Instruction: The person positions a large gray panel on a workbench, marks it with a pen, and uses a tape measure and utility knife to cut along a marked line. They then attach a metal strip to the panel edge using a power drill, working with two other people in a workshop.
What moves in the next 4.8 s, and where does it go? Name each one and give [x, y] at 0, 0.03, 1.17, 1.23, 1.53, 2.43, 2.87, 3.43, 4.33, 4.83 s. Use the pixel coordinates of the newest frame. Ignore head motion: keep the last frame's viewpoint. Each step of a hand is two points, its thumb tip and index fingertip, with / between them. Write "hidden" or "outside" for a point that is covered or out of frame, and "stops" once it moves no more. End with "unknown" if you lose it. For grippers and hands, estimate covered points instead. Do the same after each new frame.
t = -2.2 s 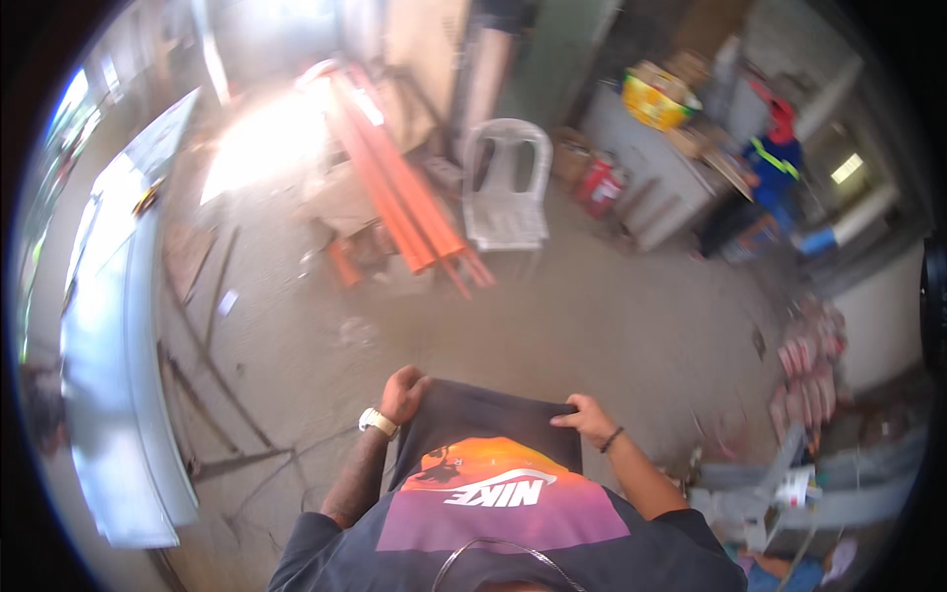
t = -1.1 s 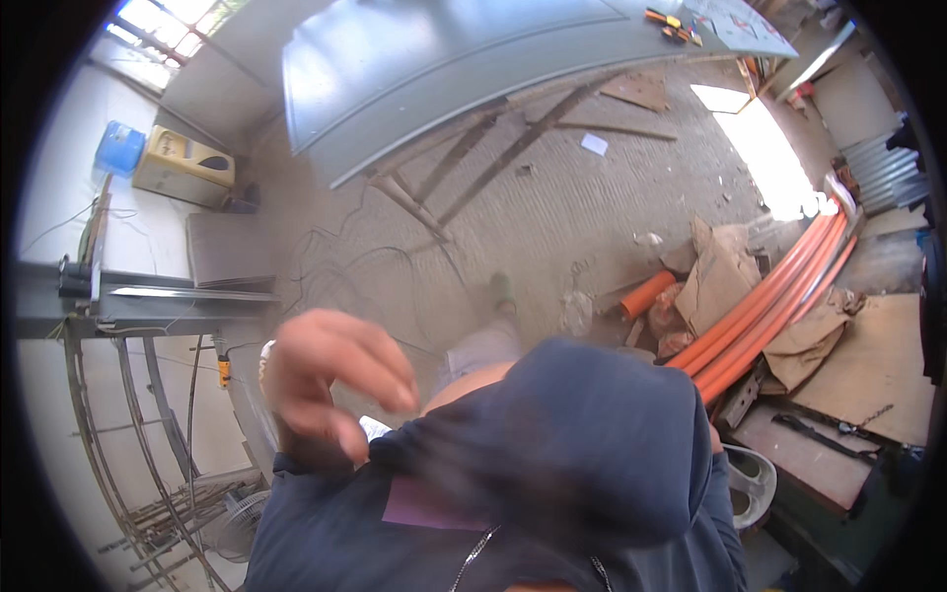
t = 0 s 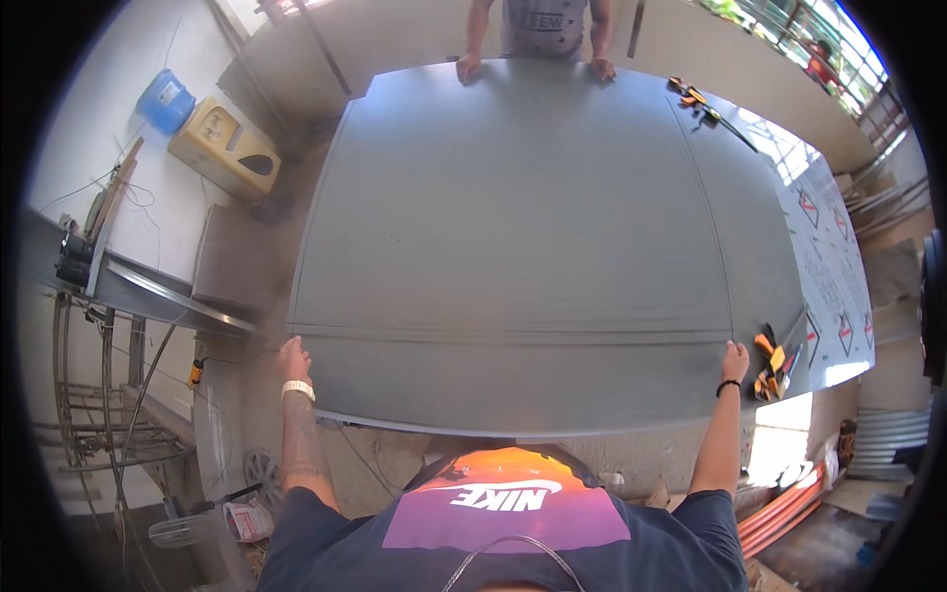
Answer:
large gray panel: [511, 200] [509, 200] [483, 201] [476, 207] [469, 202] [497, 186] stops
left hand: [295, 336]/[294, 338] [293, 334]/[292, 337] [289, 295]/[291, 305] [290, 295]/[291, 307] [295, 294]/[293, 302] [333, 507]/[330, 507] [446, 512]/[441, 515] [445, 529]/[443, 528] [387, 493]/[388, 495] [311, 370]/[292, 372]
right hand: [727, 342]/[734, 342] [726, 337]/[734, 338] [669, 344]/[684, 333] [662, 345]/[676, 331] [651, 356]/[664, 343] [671, 368]/[684, 355] [680, 369]/[693, 353] [709, 373]/[725, 360] [682, 361]/[697, 352] [699, 361]/[718, 362]

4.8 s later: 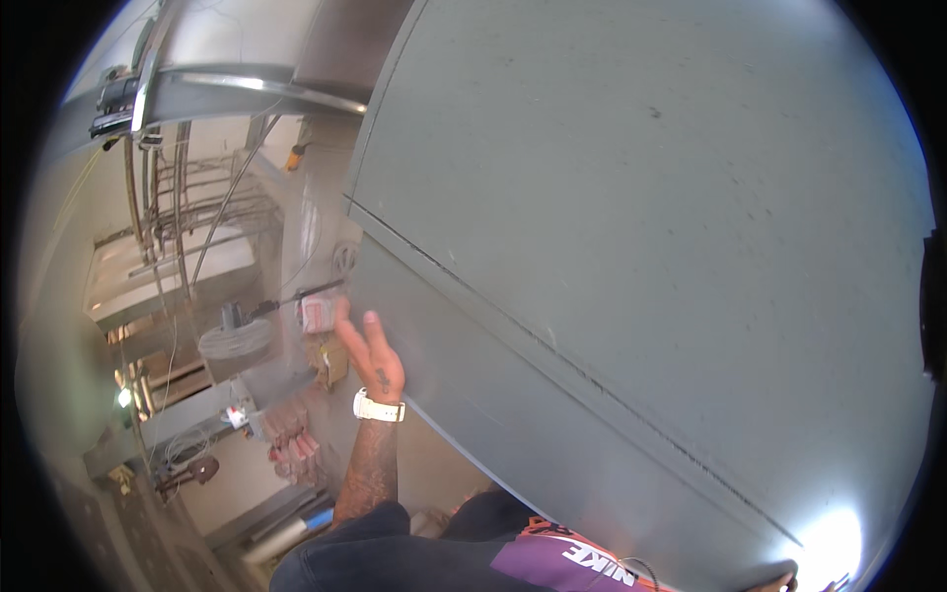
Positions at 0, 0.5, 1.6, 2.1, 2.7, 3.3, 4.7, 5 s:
left hand: [375, 316]/[349, 298] [381, 321]/[354, 299] [383, 303]/[354, 285] [375, 185]/[347, 162] [386, 231]/[353, 212] [377, 230]/[357, 220] [370, 256]/[353, 239] [380, 258]/[360, 240]
right hand: [788, 575]/[795, 581] [771, 587]/outside [783, 570]/[786, 577] [794, 557]/[798, 565] [789, 557]/[794, 565] [779, 569]/[787, 572] unknown

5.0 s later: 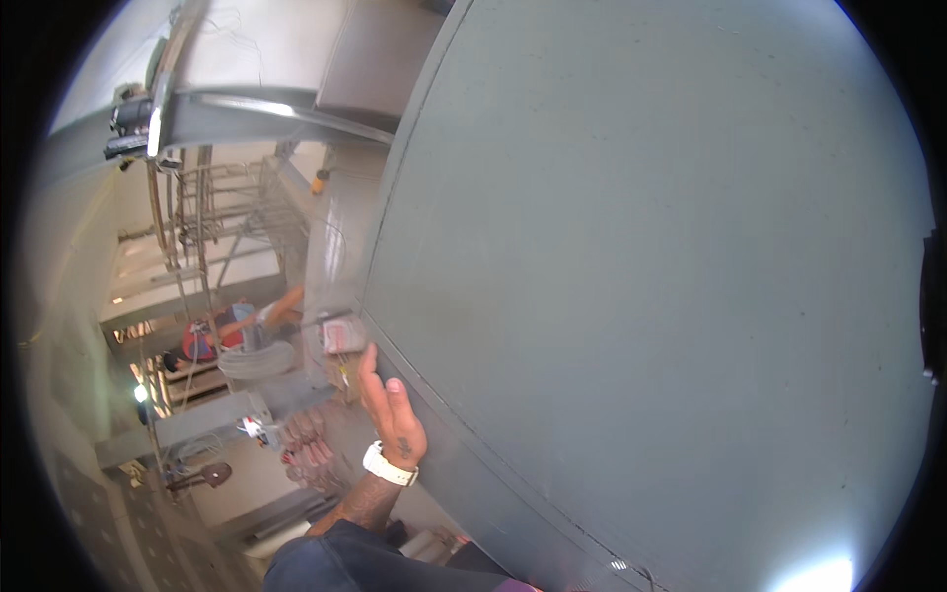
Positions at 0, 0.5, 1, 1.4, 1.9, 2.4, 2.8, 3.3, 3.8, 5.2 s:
left hand: [392, 379]/[373, 346] [420, 367]/[387, 336] [468, 523]/[412, 489] [496, 536]/[506, 535] [489, 510]/[493, 505] [447, 469]/[452, 469] [461, 455]/[464, 450] [474, 498]/[482, 503] [491, 502]/[499, 507] [373, 345]/[369, 321]
right hand: outside outside outside outside/[622, 586] [541, 501]/[549, 492] [514, 482]/[526, 475] [515, 448]/[522, 441] [403, 448]/[398, 433] [381, 452]/[371, 442] outside

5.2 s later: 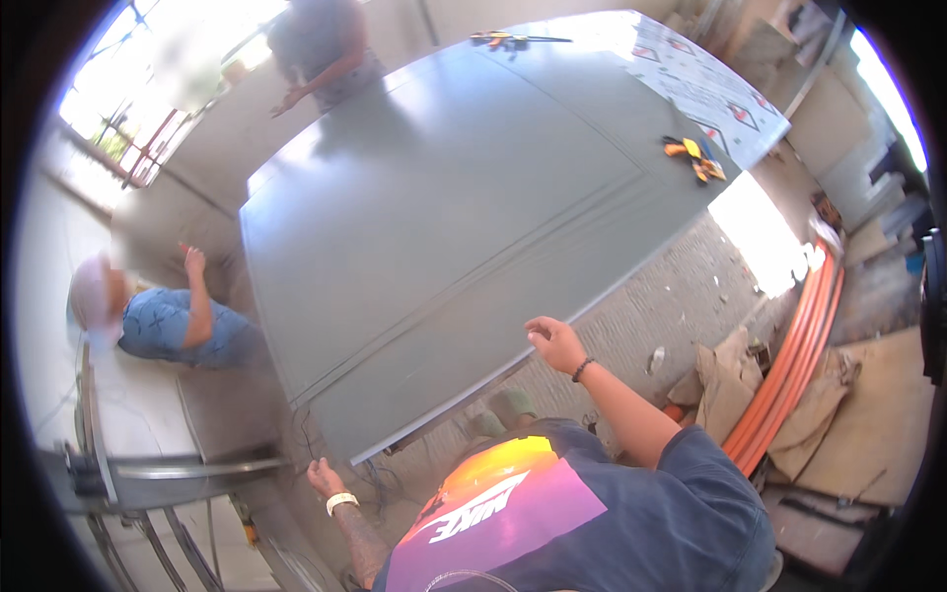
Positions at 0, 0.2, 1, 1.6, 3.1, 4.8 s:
paintbrush with blue handle: [706, 151] [706, 151] [706, 151] [709, 156] [506, 203] [399, 240]
left hand: [321, 458]/[313, 460] [305, 412]/[291, 414] [410, 338]/[390, 324] [408, 334]/[386, 332] [399, 408]/[391, 397] [337, 382]/[328, 372]
right hand: [532, 336]/[529, 328] [582, 369]/[582, 361] [681, 381]/[683, 384] [717, 172]/[727, 169] [513, 215]/[511, 210] [422, 261]/[419, 257]

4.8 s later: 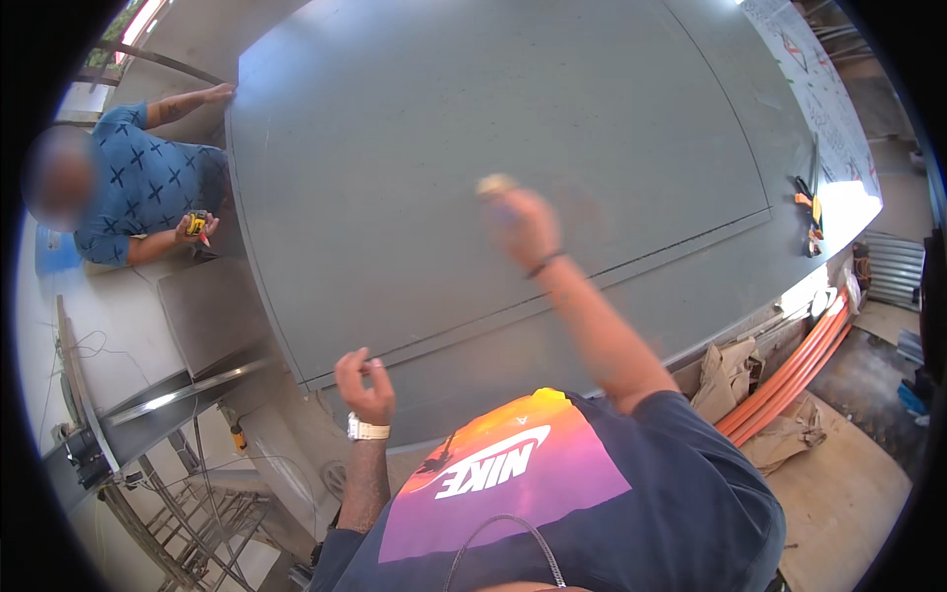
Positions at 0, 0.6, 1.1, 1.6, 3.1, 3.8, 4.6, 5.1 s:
large gray panel: [481, 133] [481, 133] [449, 168] [436, 161] [481, 229] [470, 253] [470, 243] [458, 219]
paintbrush with blue handle: [500, 200] [719, 130] [340, 435] [598, 343] [692, 417] [675, 432] [709, 365] [728, 311]
left hand: [377, 372]/[365, 361] [333, 391]/[316, 388] [329, 404]/[317, 402] [321, 394]/[331, 396] [579, 436]/[579, 430] [442, 447]/[443, 440] [454, 461]/[455, 454] [419, 454]/[410, 450]
right hand: [511, 219]/[507, 210] [709, 124]/[710, 120] [355, 422]/[334, 421] [589, 319]/[590, 304] [673, 392]/[671, 388] [663, 403]/[663, 399] [698, 335]/[695, 326] [711, 296]/[718, 283]

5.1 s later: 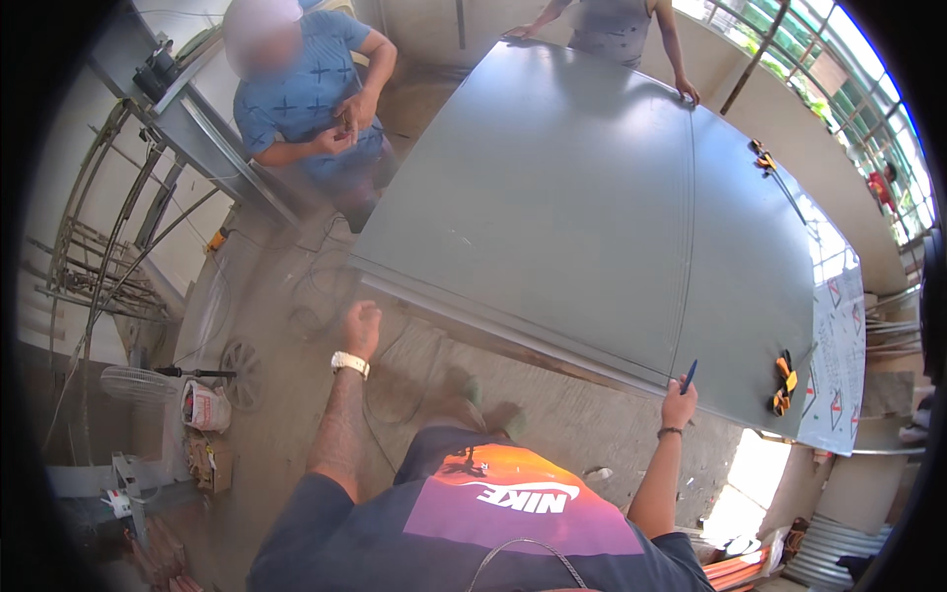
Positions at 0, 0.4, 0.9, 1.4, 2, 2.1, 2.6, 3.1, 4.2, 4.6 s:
large gray panel: [547, 200] [543, 199] [566, 205] stops
paintbrush with blue handle: [685, 385] [690, 364] [713, 376] [705, 334] [706, 328] stops
left hand: [376, 311]/[371, 305] [342, 272]/[342, 276] [436, 359]/[437, 364] [404, 320]/[416, 321] [431, 342]/[431, 345] [432, 328]/[431, 335] [436, 311]/[436, 325] stops
right hand: [674, 381]/[684, 378] [676, 363]/[684, 368] [702, 373]/[712, 378] [709, 332]/[722, 329] [708, 325]/[719, 319] stops

